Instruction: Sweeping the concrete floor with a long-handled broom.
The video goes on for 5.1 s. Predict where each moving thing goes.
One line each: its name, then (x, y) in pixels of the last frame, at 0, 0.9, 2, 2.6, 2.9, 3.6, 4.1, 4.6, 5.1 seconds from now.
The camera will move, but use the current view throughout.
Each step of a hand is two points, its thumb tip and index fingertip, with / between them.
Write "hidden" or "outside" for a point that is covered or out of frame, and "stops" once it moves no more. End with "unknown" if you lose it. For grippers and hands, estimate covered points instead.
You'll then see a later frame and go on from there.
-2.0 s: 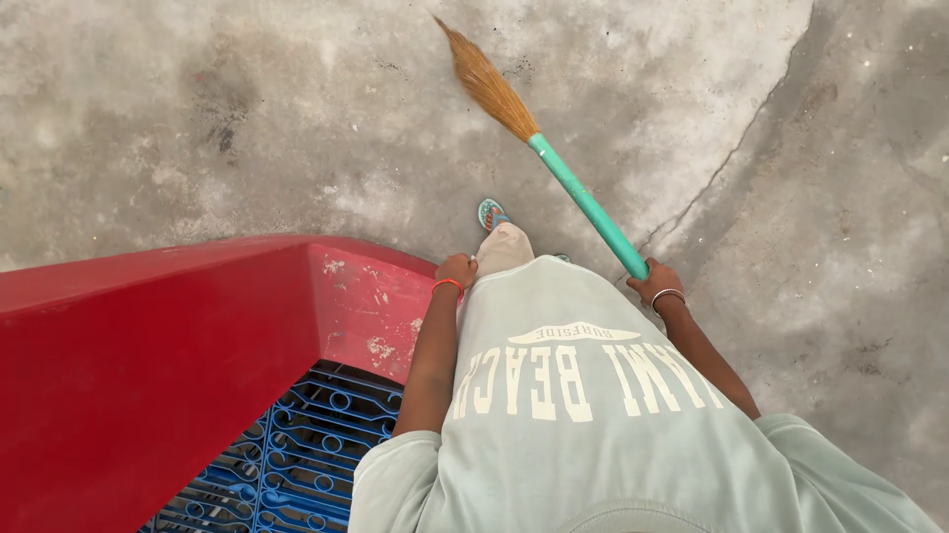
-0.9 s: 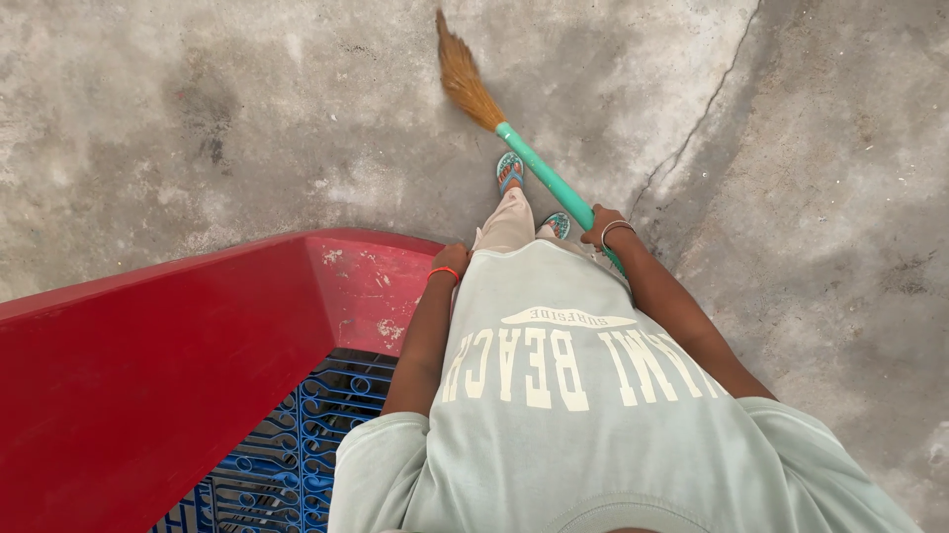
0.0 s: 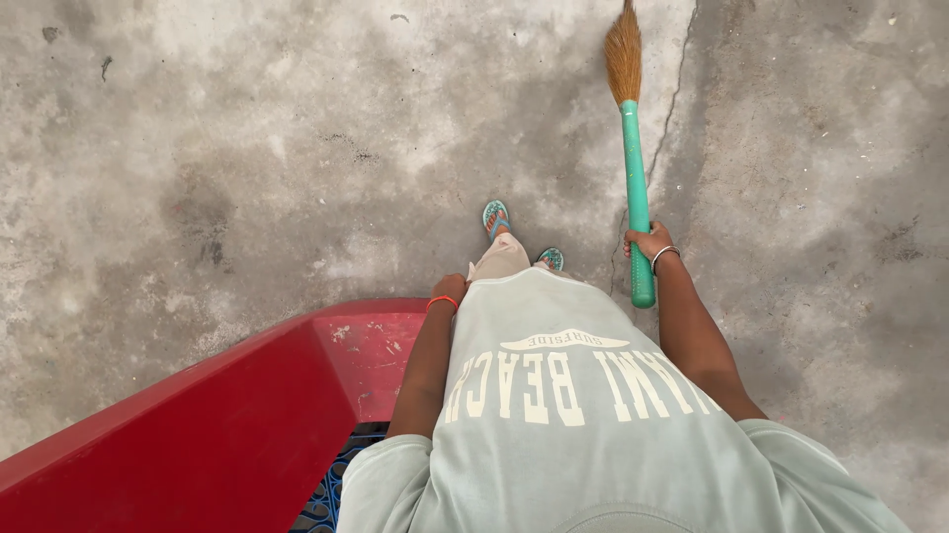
grass broom with teal handle: (632, 139) (507, 149) (620, 67) (554, 29) outside outside outside outside outside
left hand: (476, 278)/(467, 284) (464, 248)/(457, 254) (452, 206)/(444, 217) (488, 144)/(479, 158) (509, 140)/(498, 152) (523, 132)/(515, 139) (526, 121)/(517, 131) (529, 62)/(521, 73) (502, 12)/(497, 23)
right hand: (623, 235)/(637, 226) (578, 251)/(588, 244) (598, 182)/(602, 187) (630, 152)/(640, 139) (672, 122)/(683, 117) (684, 85)/(693, 92) (667, 81)/(669, 63) (712, 15)/(726, 5) outside

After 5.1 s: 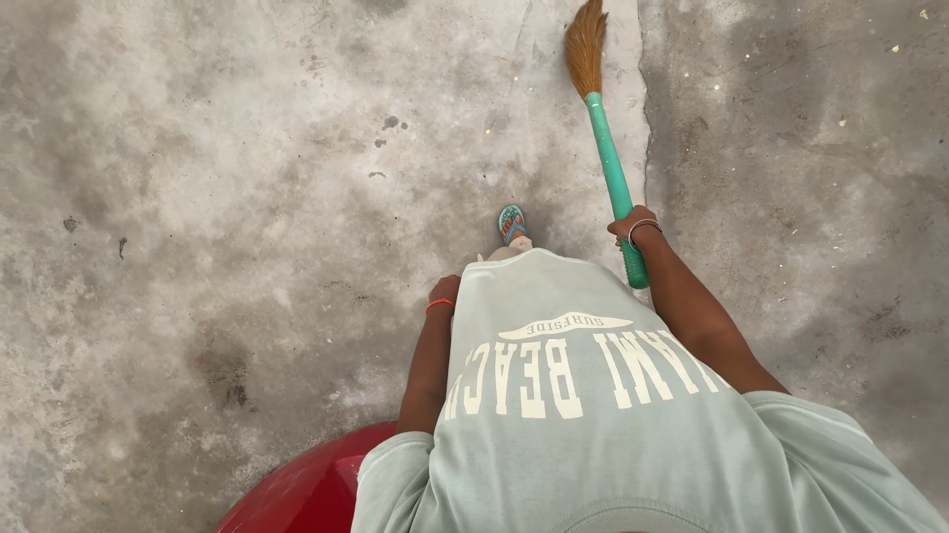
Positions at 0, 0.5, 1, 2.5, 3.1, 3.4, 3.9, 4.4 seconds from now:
grass broom with teal handle: (602, 130) (500, 152) (609, 43) outside outside outside outside outside
left hand: (465, 286)/(462, 290) (451, 263)/(451, 268) (466, 190)/(475, 218) (535, 92)/(527, 117) (526, 68)/(519, 94) (523, 34)/(513, 58) outside/(505, 21) outside
right hand: (613, 230)/(620, 232) (603, 227)/(602, 205) (624, 175)/(639, 165) (681, 73)/(691, 60) (674, 14)/(684, 16) (654, 7)/outside outside outside

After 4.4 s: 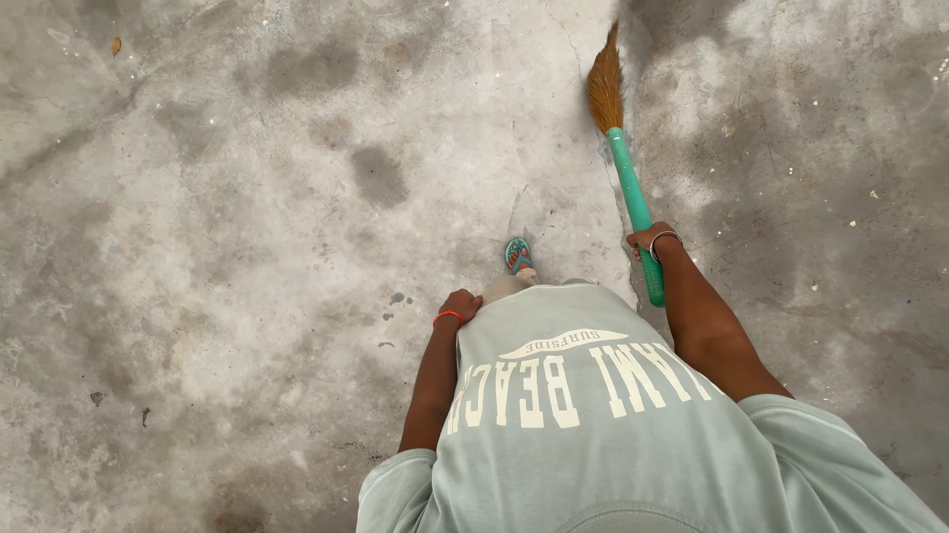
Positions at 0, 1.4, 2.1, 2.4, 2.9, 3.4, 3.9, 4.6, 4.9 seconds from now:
grass broom with teal handle: (623, 160) (657, 43) (595, 47) outside outside outside outside outside outside
left hand: (484, 295)/(477, 310) (514, 201)/(504, 220) (558, 152)/(546, 172) (564, 138)/(554, 162) (549, 86)/(538, 107) (540, 44)/(528, 68) (512, 15)/(501, 38) outside/(500, 14) outside
right hand: (630, 245)/(635, 247) (668, 141)/(676, 144) (695, 125)/(696, 105) (707, 99)/(721, 85) (703, 41)/(712, 49) (680, 17)/(682, 4) outside outside outside

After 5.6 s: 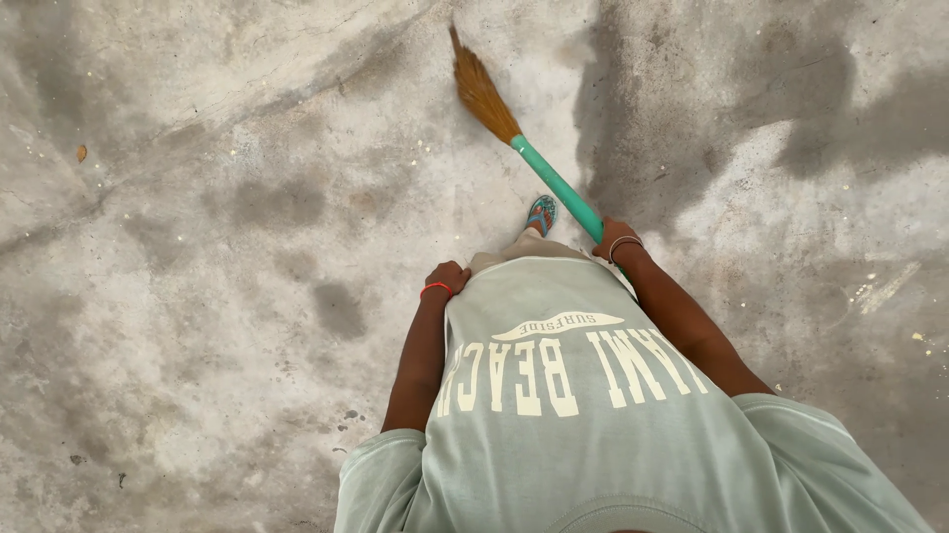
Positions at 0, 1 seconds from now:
grass broom with teal handle: (538, 164) (666, 66)
left hand: (471, 268)/(461, 280) (496, 209)/(486, 225)
right hand: (593, 252)/(606, 232) (656, 157)/(670, 154)

